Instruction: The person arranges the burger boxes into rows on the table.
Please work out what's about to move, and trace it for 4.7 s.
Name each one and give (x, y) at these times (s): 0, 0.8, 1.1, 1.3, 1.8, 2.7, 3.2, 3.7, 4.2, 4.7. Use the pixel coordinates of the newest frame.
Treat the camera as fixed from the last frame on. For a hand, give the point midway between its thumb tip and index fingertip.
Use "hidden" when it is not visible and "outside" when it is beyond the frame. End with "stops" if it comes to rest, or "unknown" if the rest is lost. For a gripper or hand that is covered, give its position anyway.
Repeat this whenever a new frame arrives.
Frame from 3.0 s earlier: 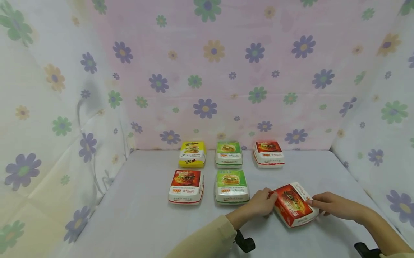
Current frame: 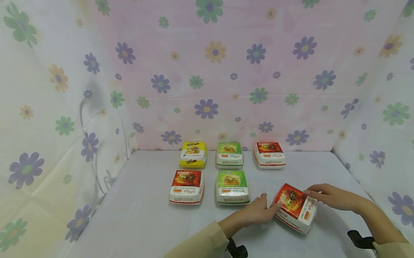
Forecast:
red and white burger box: (295, 207) (295, 207) (294, 208) (294, 207) (293, 208) (290, 196) (287, 183) (285, 182) stops
left hand: (270, 202) (275, 205) (271, 197) (271, 197) (269, 204) (273, 197) (270, 183) (268, 182) (266, 183) (265, 185)
right hand: (301, 194) (295, 194) (299, 200) (302, 204) (306, 207) (301, 202) (295, 190) (293, 188) (294, 189) (297, 189)

